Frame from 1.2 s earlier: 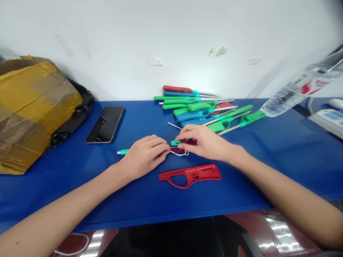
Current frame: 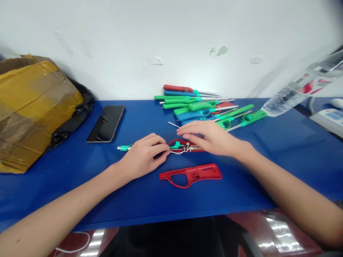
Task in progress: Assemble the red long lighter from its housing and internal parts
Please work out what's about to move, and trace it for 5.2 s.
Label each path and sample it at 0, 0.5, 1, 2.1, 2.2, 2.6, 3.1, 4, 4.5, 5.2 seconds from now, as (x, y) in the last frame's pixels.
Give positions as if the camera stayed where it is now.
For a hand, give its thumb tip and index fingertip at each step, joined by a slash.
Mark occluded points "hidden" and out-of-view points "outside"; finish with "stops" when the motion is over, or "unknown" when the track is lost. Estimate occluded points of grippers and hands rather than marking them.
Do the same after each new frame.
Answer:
left hand: (167, 153)/(170, 153) (168, 150)/(169, 152) (168, 150)/(170, 150) (169, 153)/(174, 146) (172, 155)/(175, 147) (171, 153)/(176, 152) (170, 157)/(174, 150) (168, 157)/(171, 155) stops
right hand: (184, 140)/(177, 141) (190, 151)/(185, 150) (192, 148)/(185, 148) (189, 148)/(184, 150) (188, 149)/(183, 151) (187, 150)/(182, 152) (187, 149)/(181, 149) (188, 152)/(181, 153) (189, 155)/(179, 156) (190, 156)/(175, 158)

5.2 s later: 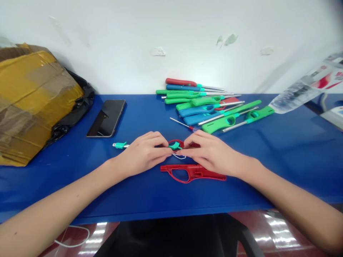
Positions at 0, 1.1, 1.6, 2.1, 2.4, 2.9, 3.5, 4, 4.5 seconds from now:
left hand: (169, 155)/(173, 153) (171, 155)/(173, 154) (170, 153)/(171, 154) (169, 157)/(172, 154) (169, 156)/(172, 155) (170, 154)/(171, 151) (169, 154)/(179, 152) (168, 154)/(181, 152) (168, 153)/(184, 151)
right hand: (192, 153)/(177, 155) (190, 153)/(176, 153) (189, 155)/(181, 152) (193, 146)/(183, 147) (193, 146)/(185, 147) (193, 150)/(186, 151) (192, 145)/(185, 149) (192, 145)/(186, 148) (196, 149)/(188, 148)

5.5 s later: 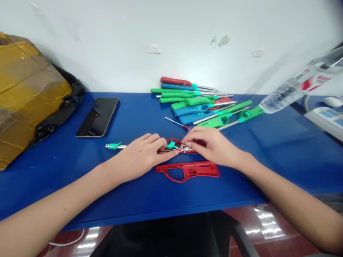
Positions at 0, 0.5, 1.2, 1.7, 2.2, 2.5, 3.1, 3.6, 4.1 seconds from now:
left hand: (162, 152)/(180, 150) (162, 153)/(179, 150) (163, 153)/(179, 150) (166, 153)/(173, 150) (166, 153)/(174, 146) (167, 155)/(178, 154) (168, 155)/(179, 151) (167, 155)/(179, 151) (166, 153)/(170, 146)

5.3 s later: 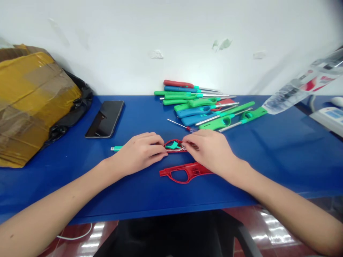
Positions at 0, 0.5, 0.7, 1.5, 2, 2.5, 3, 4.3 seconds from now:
left hand: (167, 153)/(167, 153) (167, 153)/(166, 154) (167, 153)/(167, 153) (173, 148)/(172, 149) (174, 147)/(171, 149) (172, 146)/(170, 149) (171, 151)/(174, 153) (174, 153)/(173, 157)
right hand: (186, 142)/(184, 145) (192, 147)/(186, 142) (191, 148)/(185, 145) (189, 144)/(185, 146) (189, 144)/(184, 145) (188, 144)/(184, 146) (189, 144)/(186, 147) (192, 146)/(185, 146)

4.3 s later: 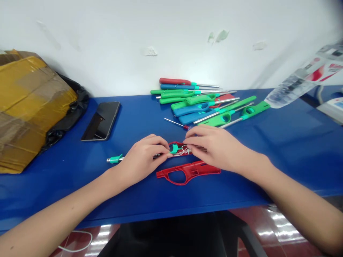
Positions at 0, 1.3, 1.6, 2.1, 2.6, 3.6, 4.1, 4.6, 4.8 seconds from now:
teal plastic trigger: (174, 149) (171, 150) (171, 149) (179, 146) (180, 147) (181, 146) (180, 146) (177, 150) (178, 148)
left hand: (171, 154)/(170, 157) (167, 157)/(163, 159) (167, 157)/(165, 159) (167, 156)/(168, 158) (168, 156)/(170, 158) (168, 156)/(171, 158) stops
right hand: (189, 146)/(183, 146) (178, 153)/(171, 150) (178, 152)/(171, 150) (181, 153)/(174, 153) (184, 153)/(177, 154) (185, 153)/(177, 154) (181, 150)/(177, 154) (186, 159)/(177, 152) (187, 153)/(179, 154)

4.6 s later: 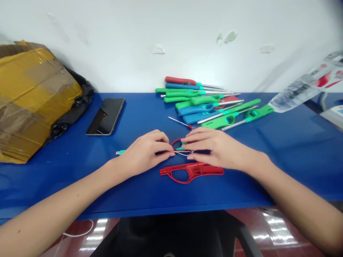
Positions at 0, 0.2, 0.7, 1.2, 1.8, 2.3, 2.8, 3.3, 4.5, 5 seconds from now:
open red lighter housing with metal nozzle and wires: (175, 147) (176, 147) (176, 147) (177, 148) (177, 147) (181, 145) (182, 146) (182, 146) (182, 147) (177, 147)
left hand: (173, 152)/(175, 153) (173, 152)/(175, 153) (172, 153)/(175, 154) (174, 156)/(173, 155) (176, 153)/(180, 148) (178, 154)/(187, 150) (179, 154)/(189, 151) (179, 154)/(188, 151) (180, 153)/(187, 152) (174, 153)/(185, 144)
right hand: (189, 158)/(181, 150) (191, 151)/(183, 152) (192, 147)/(188, 153) (193, 148)/(187, 150) (190, 147)/(184, 144) (191, 148)/(187, 144) (194, 145)/(190, 143) (195, 146)/(192, 145) (198, 153)/(190, 151) (197, 149)/(185, 146)

